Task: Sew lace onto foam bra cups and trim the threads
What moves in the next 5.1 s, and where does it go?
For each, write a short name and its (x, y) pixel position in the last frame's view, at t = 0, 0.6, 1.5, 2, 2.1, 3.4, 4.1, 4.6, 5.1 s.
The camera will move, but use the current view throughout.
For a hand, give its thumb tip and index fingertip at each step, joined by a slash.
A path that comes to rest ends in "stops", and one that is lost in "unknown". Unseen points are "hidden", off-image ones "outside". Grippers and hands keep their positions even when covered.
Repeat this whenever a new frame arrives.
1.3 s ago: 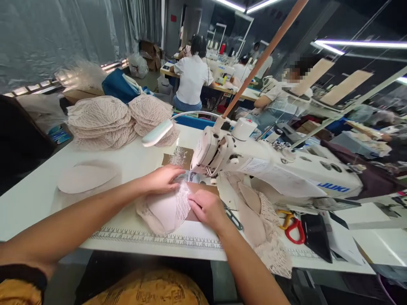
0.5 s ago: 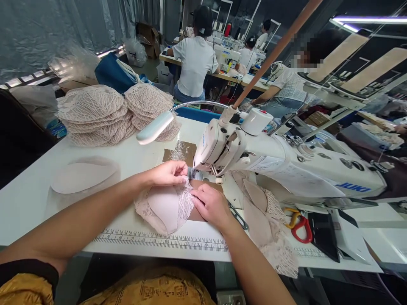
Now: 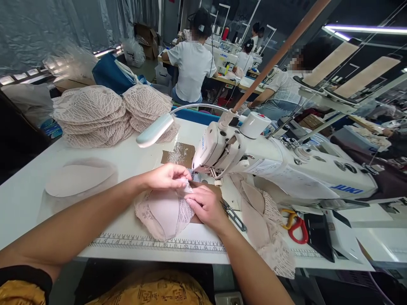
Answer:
pale pink foam bra cup with lace overlay: (165, 211) (168, 209) (169, 209) (171, 209) (171, 211) (170, 211) (171, 213) (171, 211) (168, 203)
left hand: (190, 186)/(188, 184) (185, 176)/(180, 178) (188, 179)/(181, 180) (186, 175)/(186, 175) (187, 183)/(187, 185) (182, 179)/(181, 181) (186, 190)/(190, 186) (190, 196)/(191, 181) (181, 190)/(192, 180)
right hand: (189, 199)/(183, 202) (191, 200)/(189, 208) (194, 191)/(195, 199) (198, 191)/(197, 188) (197, 192)/(194, 188) (194, 194)/(190, 186) stops

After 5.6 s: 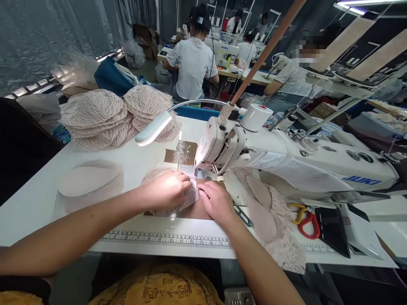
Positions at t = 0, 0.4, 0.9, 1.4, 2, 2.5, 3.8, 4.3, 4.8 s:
left hand: (185, 195)/(190, 190) (185, 183)/(183, 187) (185, 180)/(180, 185) (187, 186)/(188, 185) (184, 191)/(195, 185) (185, 190)/(193, 187) (183, 200)/(182, 202) unknown
right hand: (202, 191)/(196, 188) (200, 191)/(193, 188) (200, 191)/(191, 186) (202, 188)/(193, 178) (205, 187)/(196, 177) (205, 189)/(196, 182) (202, 188)/(199, 187) (208, 209)/(206, 209) (200, 209)/(196, 206)

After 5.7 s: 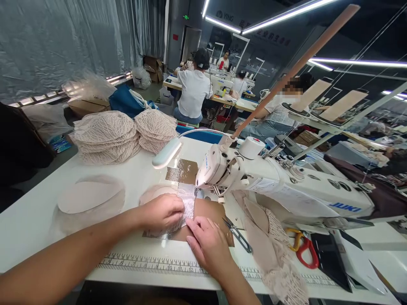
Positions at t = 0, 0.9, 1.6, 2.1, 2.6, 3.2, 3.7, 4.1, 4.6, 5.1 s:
left hand: (182, 215)/(176, 218) (183, 214)/(179, 219) (183, 217)/(183, 218) (183, 221)/(190, 220) (182, 221)/(190, 219) (182, 221)/(192, 219) (181, 213)/(193, 207) (184, 210)/(194, 205) stops
right hand: (191, 236)/(186, 220) (194, 234)/(188, 227) (192, 235)/(188, 229) (195, 234)/(188, 228) (195, 234)/(189, 229) (201, 228)/(193, 220) (204, 229)/(193, 223) (202, 224)/(194, 221) (205, 227)/(194, 220) (203, 223)/(195, 217)

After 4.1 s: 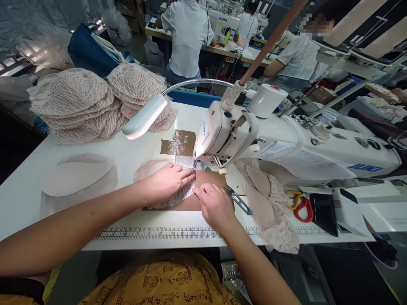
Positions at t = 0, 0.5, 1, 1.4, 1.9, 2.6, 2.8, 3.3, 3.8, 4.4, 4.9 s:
left hand: (182, 182)/(193, 177) (185, 183)/(193, 177) (184, 180)/(192, 175) (184, 190)/(194, 185) (185, 190)/(194, 184) (189, 187)/(182, 188) (188, 185)/(180, 190) (187, 187)/(184, 189) (186, 193)/(193, 188) (185, 192)/(194, 187) (187, 187)/(193, 183)

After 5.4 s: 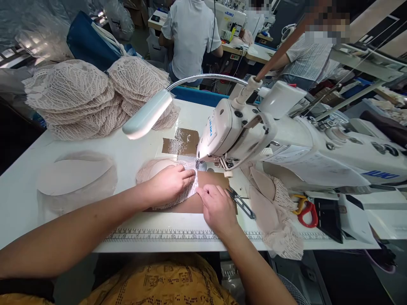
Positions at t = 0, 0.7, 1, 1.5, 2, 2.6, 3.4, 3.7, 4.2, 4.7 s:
pale pink foam bra cup with lace overlay: (167, 181) (169, 173) (169, 166) (170, 160) (170, 158) (168, 158) (172, 187) stops
right hand: (209, 197)/(197, 191) (205, 187)/(196, 185) (206, 184)/(196, 178) (207, 182)/(196, 172) (207, 181)/(195, 171) (205, 179)/(195, 171) (206, 179)/(196, 173) (206, 181)/(195, 177) (205, 183)/(195, 179) (206, 180)/(195, 175)

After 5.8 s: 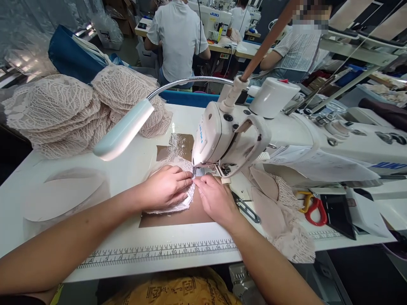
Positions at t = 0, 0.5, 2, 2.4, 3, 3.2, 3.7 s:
pale pink foam bra cup with lace overlay: (170, 186) (170, 181) (170, 174) stops

